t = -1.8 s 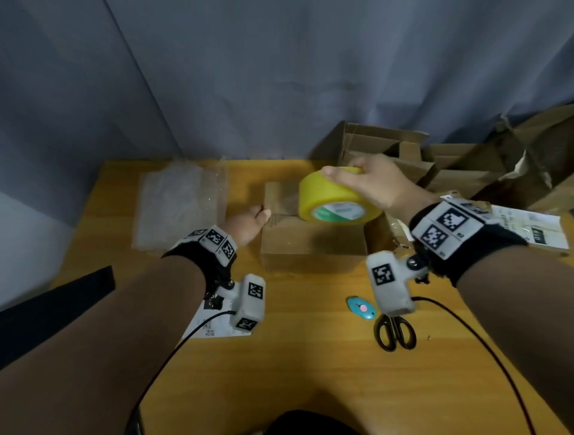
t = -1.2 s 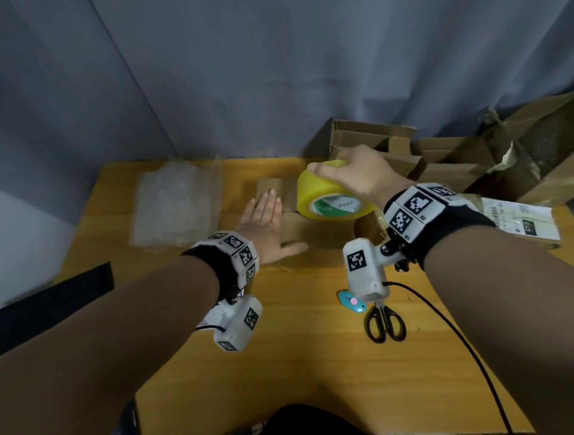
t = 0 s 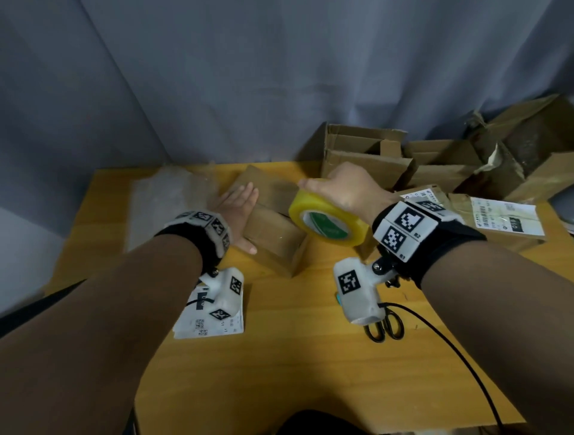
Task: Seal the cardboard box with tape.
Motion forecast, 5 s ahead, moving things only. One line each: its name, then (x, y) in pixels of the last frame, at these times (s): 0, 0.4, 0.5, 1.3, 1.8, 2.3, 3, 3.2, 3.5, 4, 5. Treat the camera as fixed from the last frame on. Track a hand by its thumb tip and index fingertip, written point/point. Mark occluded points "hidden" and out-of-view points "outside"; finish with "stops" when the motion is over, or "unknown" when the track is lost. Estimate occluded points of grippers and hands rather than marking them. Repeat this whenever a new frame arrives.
closed brown cardboard box: (269, 220) (269, 219) (270, 217) (274, 219) (274, 216) (287, 193) (289, 190) (287, 188) (288, 188) (289, 186) (292, 185)
yellow tape roll: (327, 217) (327, 216) (332, 226) (349, 264) (347, 265) (327, 271) (318, 278) (322, 282) (318, 277) (312, 273) (311, 275)
left hand: (258, 251)/(256, 187) (274, 258)/(276, 196) (273, 257)/(275, 196) (270, 260)/(283, 201) (300, 256)/(298, 206) (273, 230)/(305, 202) (306, 217)/(301, 187) (306, 217)/(301, 185) (307, 219)/(302, 183) (307, 216)/(303, 184) (304, 223)/(304, 184)
right hand: (299, 178)/(323, 195) (303, 176)/(320, 195) (303, 181)/(326, 198) (326, 224)/(350, 244) (330, 224)/(344, 243) (314, 236)/(321, 255) (308, 232)/(316, 263) (307, 231)/(323, 260) (299, 242)/(315, 269) (306, 277)/(310, 275) (308, 255)/(317, 272)

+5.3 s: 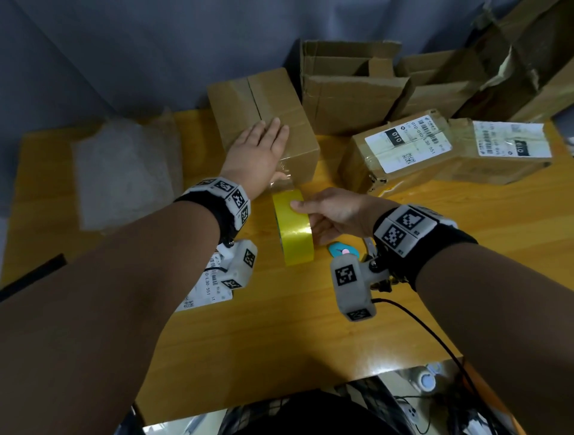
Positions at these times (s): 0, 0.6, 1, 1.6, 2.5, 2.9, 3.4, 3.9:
closed brown cardboard box: (264, 126) (261, 130) (260, 133) (272, 146) (275, 140) (272, 146) stops
yellow tape roll: (293, 226) (294, 227) (273, 227) (262, 252) (259, 249) (258, 260) stops
small teal box cutter: (343, 250) (343, 250) (343, 250) (343, 250) (343, 250) (343, 250) (333, 256) (332, 241)
left hand: (286, 173)/(283, 123) (290, 176)/(267, 196) (271, 187)/(261, 195) (268, 205)/(260, 209) (260, 204)/(248, 212) (260, 210)/(247, 210) (256, 215)/(248, 213) (259, 217)/(252, 212)
right hand: (288, 204)/(302, 221) (290, 185)/(299, 199) (281, 176)/(262, 138) (265, 198)/(259, 156) (261, 190)/(255, 141) (318, 195)/(313, 184) (334, 250)/(346, 246) (333, 239)/(337, 224)

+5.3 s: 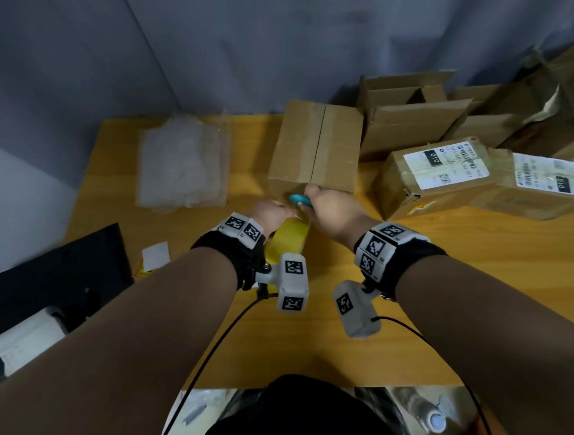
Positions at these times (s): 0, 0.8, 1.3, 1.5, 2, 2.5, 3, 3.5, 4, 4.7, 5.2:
yellow tape roll: (288, 242) (290, 243) (295, 242) (294, 243) (289, 246) (289, 248) (289, 251) (287, 261) (282, 267) (287, 263) (304, 273)
small teal box cutter: (300, 199) (303, 204) (309, 208) (309, 208) (304, 210) (311, 212) (307, 214) (325, 240) (355, 243) stops
left hand: (301, 211)/(293, 211) (300, 213)/(291, 214) (303, 213)/(295, 216) (300, 211)/(290, 212) (298, 216)/(290, 218) (297, 217)/(288, 219) (291, 219)/(284, 222) (307, 234)/(305, 235) (294, 227)/(293, 227) (293, 226)/(296, 223) (314, 247)/(311, 231)
right hand: (305, 201)/(308, 194) (311, 206)/(305, 196) (318, 209)/(311, 204) (321, 211)/(311, 203) (316, 211)/(304, 203) (321, 214)/(312, 206) (317, 214)/(308, 204) (326, 244)/(328, 235) (326, 217)/(332, 186) (301, 212)/(306, 191) (308, 235)/(314, 237)

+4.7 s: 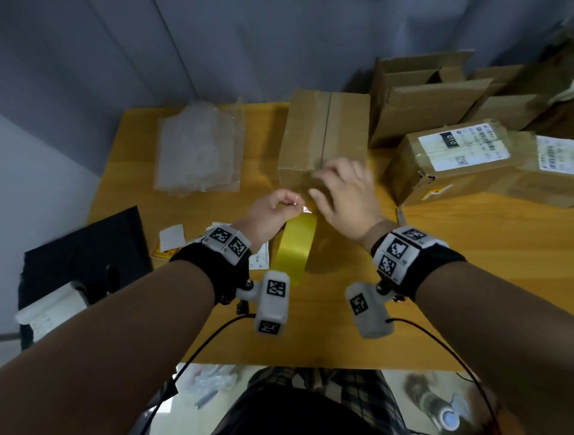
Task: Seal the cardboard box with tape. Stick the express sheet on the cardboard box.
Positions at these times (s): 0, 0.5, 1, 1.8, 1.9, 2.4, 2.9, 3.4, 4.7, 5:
closed brown cardboard box: (324, 142) (324, 142) (324, 142) (324, 142) (324, 142) (324, 142) (324, 135) (304, 143) (305, 162) (306, 167)
yellow tape roll: (296, 244) (313, 255) (310, 256) (310, 259) (315, 258) (346, 255) stops
white express sheet: (255, 255) (255, 255) (255, 255) (255, 255) (255, 255) (255, 255) (255, 255) (255, 255) (255, 255) (239, 244)
left hand: (302, 206)/(305, 203) (323, 225)/(320, 211) (312, 225)/(308, 226) (311, 221)/(305, 215) (320, 232)/(312, 216) (318, 245)/(314, 241) (311, 174)/(312, 137) (308, 180)/(308, 166) (277, 207)/(265, 198) (261, 251)/(261, 219)
right hand: (310, 191)/(316, 172) (317, 214)/(323, 217) (311, 208)/(315, 214) (307, 227)/(310, 227) (317, 220)/(318, 224) (379, 237)/(375, 233) (318, 179)/(324, 136) (332, 188)/(314, 147) (337, 161)/(339, 141) (323, 188)/(310, 185)

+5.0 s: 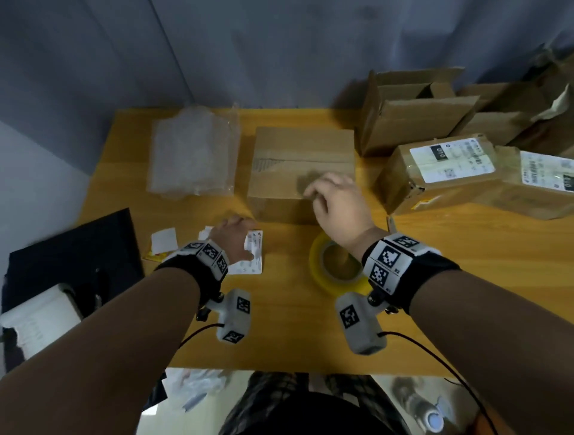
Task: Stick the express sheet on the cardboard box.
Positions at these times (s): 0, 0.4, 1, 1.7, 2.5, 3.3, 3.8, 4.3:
white express sheet: (235, 251) (247, 261) (233, 258) (253, 245) (361, 147) (310, 84) (309, 124) (307, 127)
left hand: (254, 255)/(255, 223) (251, 224)/(246, 225) (228, 220)/(226, 218) (238, 198)/(234, 203) (294, 114)/(296, 123) (305, 79)/(312, 83) (305, 84)/(315, 94) (301, 88)/(310, 97)
right hand: (318, 195)/(306, 191) (314, 214)/(303, 222) (304, 211)/(293, 221) (271, 197)/(276, 168) (358, 87)/(353, 103) (309, 87)/(307, 77) (317, 90)/(310, 82) (313, 92)/(305, 88)

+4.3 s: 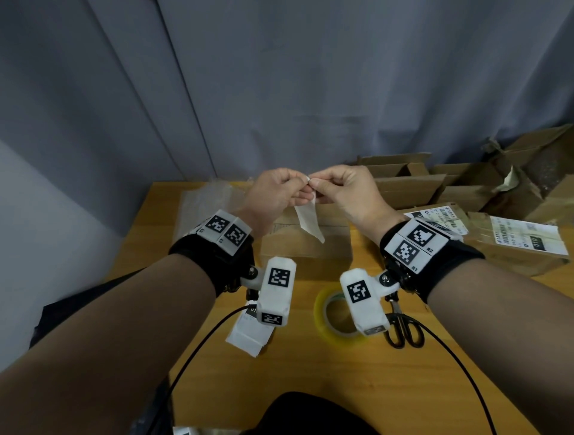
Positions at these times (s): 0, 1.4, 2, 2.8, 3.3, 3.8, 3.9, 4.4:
white express sheet: (308, 208) (303, 190) (309, 189) (313, 197) (308, 180) (305, 172) (307, 172) (296, 173)
left hand: (304, 178)/(310, 184) (307, 178)/(307, 188) (307, 188)/(311, 188) (311, 174)/(308, 182) (292, 176)/(291, 185) (283, 161)/(282, 169) (304, 167)/(291, 165) (291, 171)/(273, 163)
right hand: (312, 181)/(306, 178) (318, 177)/(308, 181) (312, 174)/(313, 185) (314, 165)/(311, 180) (324, 158)/(319, 173) (329, 150)/(321, 164) (329, 147)/(321, 160) (316, 165)/(313, 177)

